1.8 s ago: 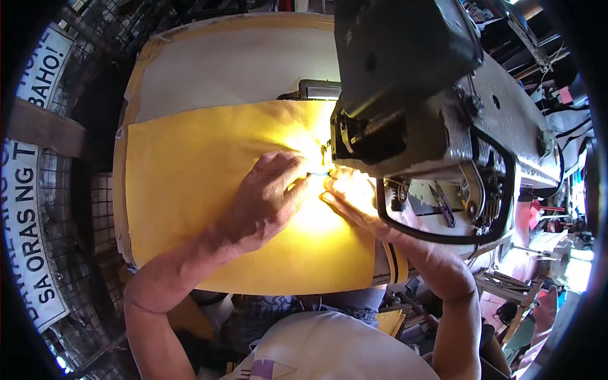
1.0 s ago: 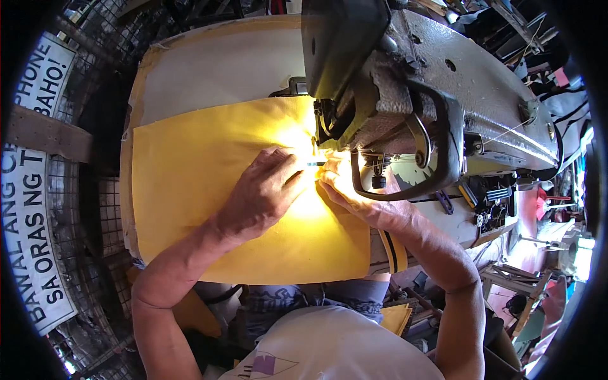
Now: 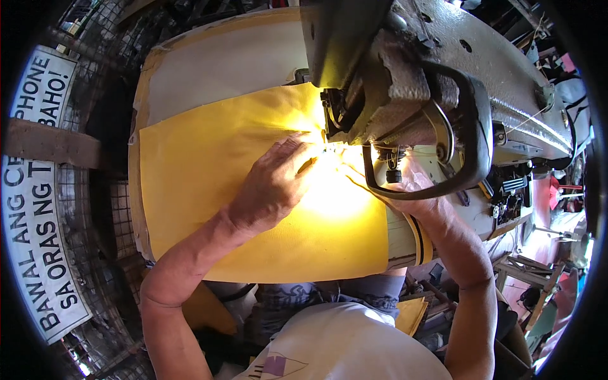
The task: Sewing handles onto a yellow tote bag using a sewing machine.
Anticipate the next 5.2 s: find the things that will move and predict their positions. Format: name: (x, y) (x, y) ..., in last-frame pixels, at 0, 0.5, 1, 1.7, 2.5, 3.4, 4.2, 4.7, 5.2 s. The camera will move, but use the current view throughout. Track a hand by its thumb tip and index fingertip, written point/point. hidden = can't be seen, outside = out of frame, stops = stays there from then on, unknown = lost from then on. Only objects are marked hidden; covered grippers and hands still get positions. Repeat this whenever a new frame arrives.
yellow fabric bag panel: (249, 179) (247, 182) (251, 178) (255, 187) (259, 186) (259, 193) (266, 195) (255, 200) (266, 199)
yellow strap with black stripe: (415, 228) (415, 225) (414, 223) (408, 215) (406, 215) (398, 204) (405, 210) (391, 202) (400, 206)
sewing machine handwheel: (570, 142) (570, 142) (570, 142) (570, 142) (570, 142) (566, 126) (576, 144) (557, 131) (573, 152)
left hand: (314, 184)/(326, 158) (314, 181)/(323, 158) (316, 180)/(329, 161) (298, 181)/(313, 153) (301, 184)/(312, 166) (301, 163)/(311, 148) (297, 159)/(313, 140) (307, 158)/(322, 135) (299, 152)/(314, 131)
right hand: (370, 185)/(356, 173) (370, 182)/(361, 173) (361, 179)/(359, 170) (370, 180)/(380, 174) (370, 176)/(374, 173) (562, 86)/(560, 77) (568, 147)/(568, 135) (565, 159)/(571, 150) (408, 261)/(413, 246)

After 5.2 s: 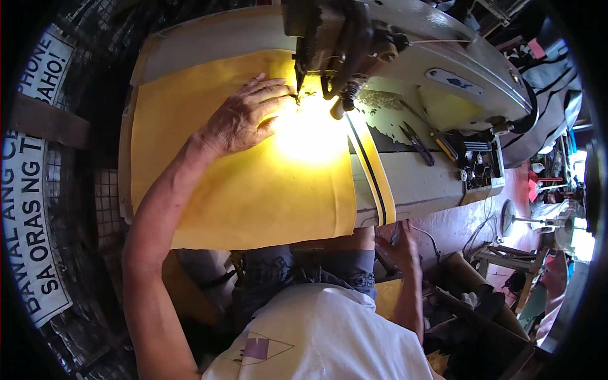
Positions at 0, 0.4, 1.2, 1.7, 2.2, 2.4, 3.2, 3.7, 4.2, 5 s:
yellow fabric bag panel: (247, 161) (298, 166) (309, 177) (310, 167) (314, 162) (313, 160) (321, 152) (324, 156) (325, 165) (340, 133)
yellow strap with black stripe: (369, 166) (419, 174) (423, 120) (425, 121) (426, 125) (426, 126) (422, 118) (426, 118) (423, 117) (259, 58)
left hand: (277, 120)/(290, 101) (296, 139)/(287, 104) (280, 147)/(265, 97) (280, 152)/(282, 112) (292, 152)/(293, 120) (296, 156)/(295, 118) (291, 144)/(294, 102) (293, 137)/(294, 99) (281, 110)/(292, 81) (302, 154)/(298, 117)
right hand: (384, 235)/(388, 221) (388, 201)/(398, 194) (320, 140)/(313, 121) (320, 143)/(312, 123) (315, 145)/(308, 124) (316, 148)/(310, 129) (524, 80)/(521, 81) (527, 134)/(530, 128) (388, 232)/(383, 215) (400, 97)/(391, 73)

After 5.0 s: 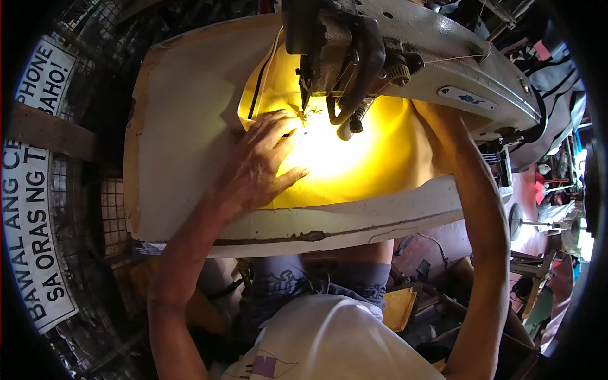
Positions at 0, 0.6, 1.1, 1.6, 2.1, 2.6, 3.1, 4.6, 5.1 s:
yellow fabric bag panel: (347, 147) (353, 139) (363, 139) (354, 144) (351, 146) (341, 134) (336, 143) (247, 104) (240, 95)
yellow strap with black stripe: (261, 71) (258, 72) (253, 72) (246, 61) (246, 58) (250, 54) (233, 48) (216, 227) (206, 225)
left hand: (308, 171)/(303, 133) (308, 173)/(301, 133) (302, 180)/(300, 136) (297, 166)/(300, 124) (297, 164)/(294, 116) (300, 160)/(297, 113) (271, 87)/(274, 66) (301, 165)/(302, 135) (295, 155)/(298, 119)
right hand: (407, 107)/(398, 82) (325, 165)/(317, 145) (326, 169)/(319, 149) (544, 91)/(540, 76) (523, 71)/(521, 61) (535, 150)/(533, 139) (525, 131)/(529, 126) (373, 136)/(371, 122) (539, 73)/(540, 65)

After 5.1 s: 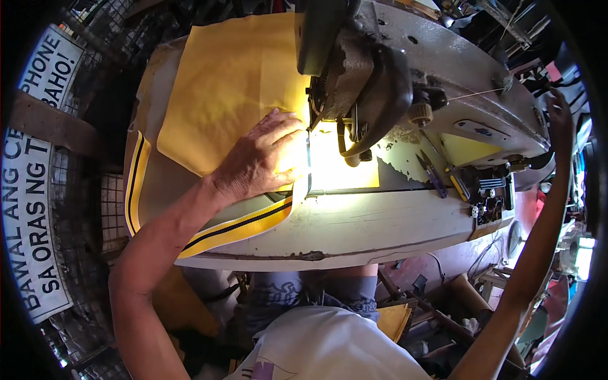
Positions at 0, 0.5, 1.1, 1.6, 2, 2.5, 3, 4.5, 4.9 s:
yellow fabric bag panel: (252, 104) (257, 99) (260, 99) (259, 112) (249, 184) (245, 189) (246, 190) (254, 178) (258, 174)
yellow strap with black stripe: (209, 236) (211, 234) (210, 234) (208, 234) (361, 240) (381, 232) (377, 230) (374, 240) (379, 220)
left hand: (303, 171)/(310, 134) (296, 163)/(308, 126) (297, 163)/(310, 127) (257, 142)/(251, 98) (288, 198)/(277, 159) (314, 181)/(313, 145) (309, 180)/(316, 149) (304, 180)/(311, 142) (306, 173)/(313, 135)
right hand: (554, 100)/(555, 90) (544, 113)/(543, 101) (549, 140)/(547, 130) (524, 182)/(536, 168) (341, 147)/(346, 137) (349, 145)/(348, 133) (479, 191)/(494, 179) (332, 185)/(330, 157) (471, 192)/(484, 175)

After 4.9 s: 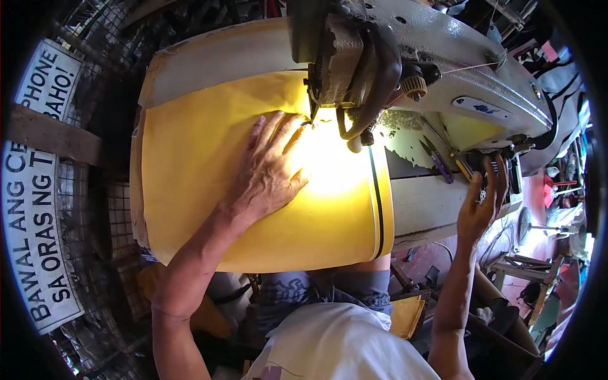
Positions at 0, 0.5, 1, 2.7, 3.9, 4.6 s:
yellow fabric bag panel: (257, 171) (254, 173) (251, 172) (248, 175) (248, 148) (248, 137)
yellow strap with black stripe: (380, 209) (375, 205) (374, 200) (370, 198) (378, 197) (376, 192)
left hand: (304, 167)/(308, 129) (301, 164)/(303, 124) (303, 166)/(306, 128) (293, 159)/(297, 118) (297, 98)/(306, 79) (294, 97)/(297, 83)
right hand: (472, 175)/(483, 156) (477, 181)/(491, 165) (474, 180)/(479, 166) (550, 118)/(546, 111) (545, 104)/(543, 96) (545, 131)/(548, 127)

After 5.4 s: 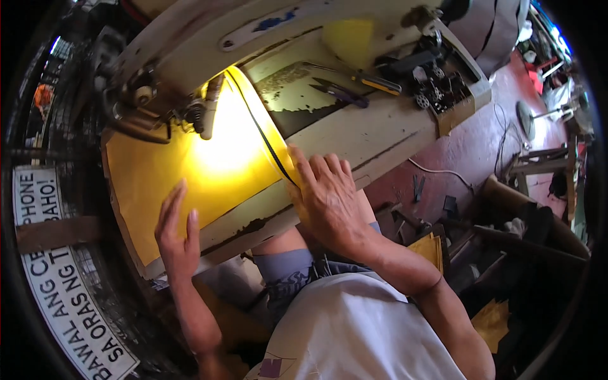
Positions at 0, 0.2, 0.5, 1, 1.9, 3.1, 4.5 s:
yellow strap with black stripe: (258, 128) (297, 92) (284, 90) (288, 117) (309, 109) (302, 116) (277, 88)
left hand: (191, 209)/(185, 183) (226, 224)/(222, 198) (325, 189)/(301, 147) (281, 208)/(294, 193) (291, 215)/(295, 186) (298, 240)/(294, 225) (207, 155)/(206, 144)
right hand: (297, 188)/(299, 145) (318, 135)/(322, 97) (283, 107)/(297, 76) (310, 118)/(319, 87) (319, 224)/(327, 215) (303, 243)/(314, 216) (236, 141)/(225, 137)

